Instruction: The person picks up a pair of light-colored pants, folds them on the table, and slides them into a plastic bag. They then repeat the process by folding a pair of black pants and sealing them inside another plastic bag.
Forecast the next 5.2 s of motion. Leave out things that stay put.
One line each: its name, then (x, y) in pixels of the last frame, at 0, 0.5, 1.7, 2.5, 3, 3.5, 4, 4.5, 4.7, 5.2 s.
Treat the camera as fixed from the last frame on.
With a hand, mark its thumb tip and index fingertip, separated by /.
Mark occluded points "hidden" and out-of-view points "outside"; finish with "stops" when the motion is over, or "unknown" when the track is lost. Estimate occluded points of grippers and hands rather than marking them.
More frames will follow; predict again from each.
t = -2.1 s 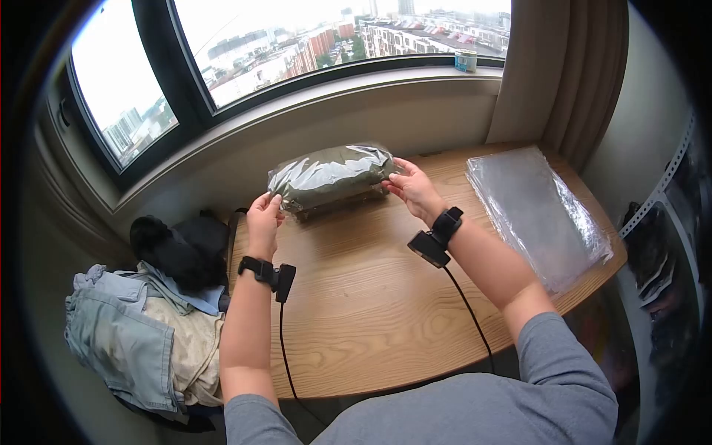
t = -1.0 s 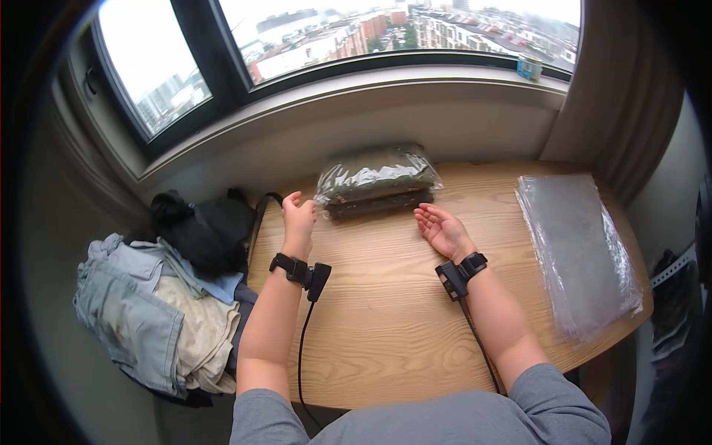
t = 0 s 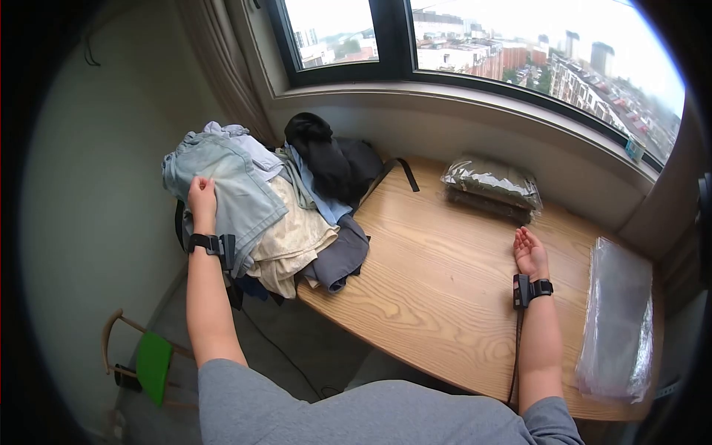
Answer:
light blue denim pants: (226, 195) (343, 233) (442, 287) (519, 292) (576, 263) (661, 303) (580, 266) (642, 342) (593, 434) (573, 358)
left hand: (213, 180)/(208, 184) (451, 181)/(454, 176) (436, 339)/(470, 322) (503, 372)/(530, 287) (513, 150)/(526, 147) (528, 32)/(530, 39) (572, 83)/(563, 96) (484, 82)/(518, 85) (602, 288)/(613, 273) (612, 189)/(626, 129)
right hand: (527, 231)/(522, 227) (532, 245)/(527, 241) (475, 333)/(473, 284) (597, 226)/(586, 217) (658, 216)/(649, 208) unknown

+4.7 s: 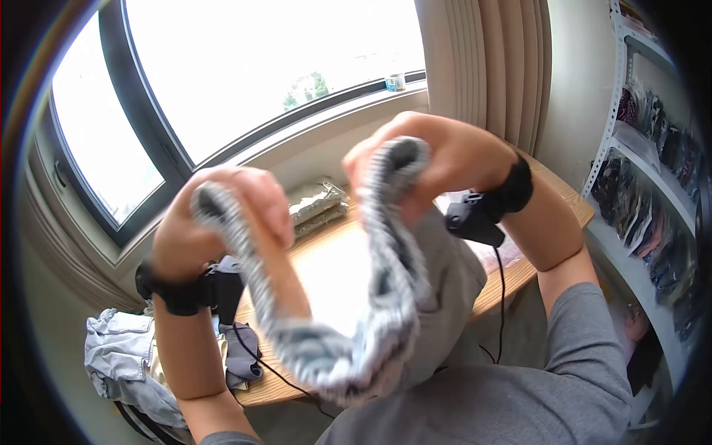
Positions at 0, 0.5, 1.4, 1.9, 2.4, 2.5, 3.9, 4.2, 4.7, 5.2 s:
light blue denim pants: (400, 306) (354, 277) (340, 232) (281, 194) (344, 254) (352, 263) (354, 287) (353, 292) (354, 300) (362, 294)
left hand: (243, 241)/(272, 219) (293, 159)/(287, 108) (234, 120)/(239, 87) (121, 83)/(125, 66) (170, 244)/(173, 242) (198, 270)/(201, 268) (344, 317)/(344, 315) (335, 328)/(333, 318) (350, 342)/(344, 325) (370, 349)/(366, 334)
right hand: (397, 225)/(355, 208) (321, 188)/(284, 157) (391, 227)/(383, 199) (362, 299)/(366, 294) (441, 191)/(441, 183) (433, 188)/(431, 181) (365, 343)/(368, 323) (369, 342)/(367, 332) (414, 364)/(399, 359) (421, 226)/(420, 223)

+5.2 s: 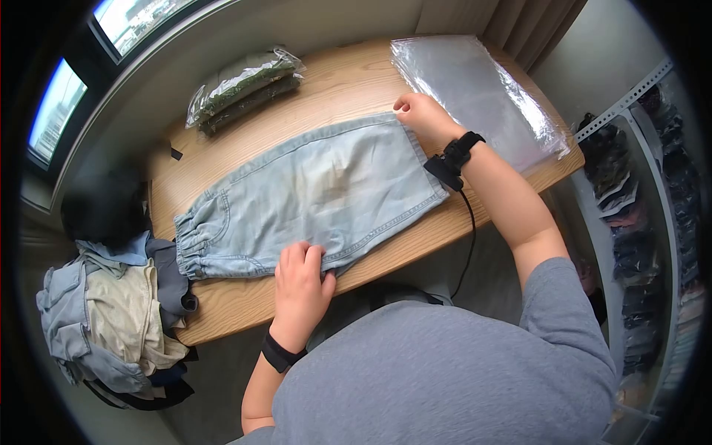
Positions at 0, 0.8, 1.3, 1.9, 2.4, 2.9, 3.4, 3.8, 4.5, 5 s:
light blue denim pants: (315, 195) (303, 204) (306, 200) (303, 196) (305, 196) (310, 203) (312, 204) (308, 202) stops
left hand: (326, 273)/(321, 254) (236, 236)/(225, 218) (175, 222)/(173, 225) (171, 213)/(161, 207) (319, 272)/(316, 258) (317, 273)/(310, 265) (301, 272)/(304, 256) (267, 261)/(264, 257) (224, 271)/(221, 267) (224, 260)/(221, 261)
right hand: (400, 113)/(398, 109) (382, 118)/(392, 119) (385, 116)/(390, 117) (381, 111)/(385, 101) (354, 266)/(335, 246) (351, 269)/(327, 245) (397, 227)/(389, 222) (425, 195)/(420, 188) (419, 190)/(422, 185) (402, 199)/(401, 183)

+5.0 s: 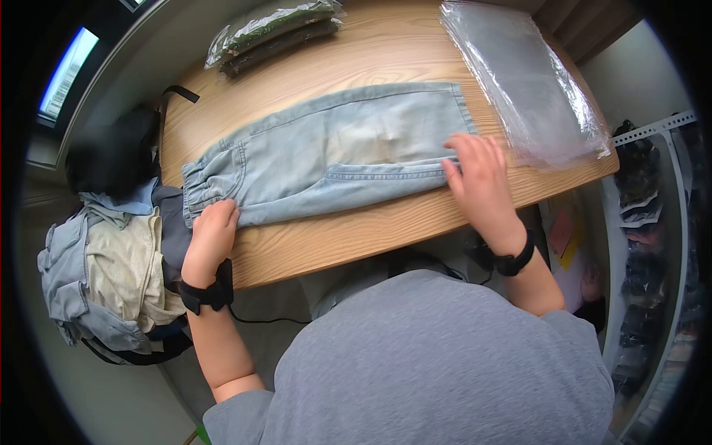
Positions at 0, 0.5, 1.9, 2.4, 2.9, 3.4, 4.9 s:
light blue denim pants: (330, 154) (347, 147) (348, 152) (338, 150) (306, 157) (286, 162) (287, 155)
left hand: (236, 212)/(233, 212) (293, 222)/(292, 183) (344, 230)/(352, 189) (345, 230)/(351, 190) (348, 231)/(352, 192) (347, 235)/(350, 192) (285, 201)/(287, 170)
right hand: (446, 166)/(447, 150) (352, 219)/(333, 189) (478, 155)/(495, 143) (471, 140)/(469, 132) (386, 142)/(376, 104) (353, 165)/(328, 128) (317, 198)/(300, 171)

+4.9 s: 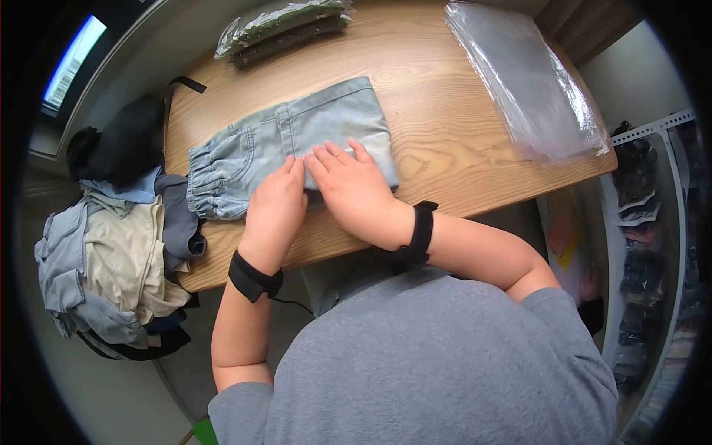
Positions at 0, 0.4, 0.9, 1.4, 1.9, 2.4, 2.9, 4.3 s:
light blue denim pants: (296, 145) (298, 147) (290, 148) (292, 150) (342, 130) (335, 136) (330, 141) (600, 199)
left hand: (295, 188)/(297, 156) (289, 195)/(305, 165) (276, 204)/(293, 163) (206, 187)/(198, 187) (312, 130)/(307, 104) (328, 206)/(327, 165) (341, 177)/(318, 143) (511, 100)/(510, 90)
right hand: (327, 185)/(311, 158) (393, 178)/(355, 159) (326, 217)/(307, 180) (320, 226)/(303, 184) (323, 229)/(309, 186) (359, 222)/(357, 213) (377, 150)/(377, 137) (616, 222)/(614, 206)

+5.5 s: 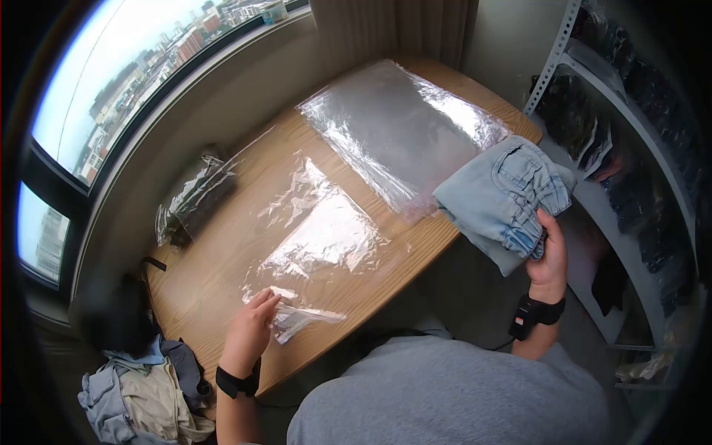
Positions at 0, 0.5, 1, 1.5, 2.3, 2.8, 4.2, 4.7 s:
light blue denim pants: (506, 200) (497, 201) (452, 278) (392, 290) (353, 281) (285, 252) (272, 227) (272, 229)
clear plastic bag: (295, 234) (319, 265) (316, 268) (300, 265) (310, 269) (276, 256) (311, 270) (315, 275)
left hand: (273, 319)/(279, 297) (404, 364)/(374, 316) (355, 330)/(345, 296) (330, 331)/(330, 291) (427, 346)/(415, 319) (405, 326)/(388, 308) (257, 364)/(279, 365) (248, 339)/(257, 354)
right hand: (541, 211)/(531, 193) (547, 204)/(521, 187) (504, 265)/(474, 242) (422, 270)/(398, 269) (378, 278)/(359, 270) (298, 257)/(286, 260) (402, 196)/(406, 207) (394, 217)/(397, 234)

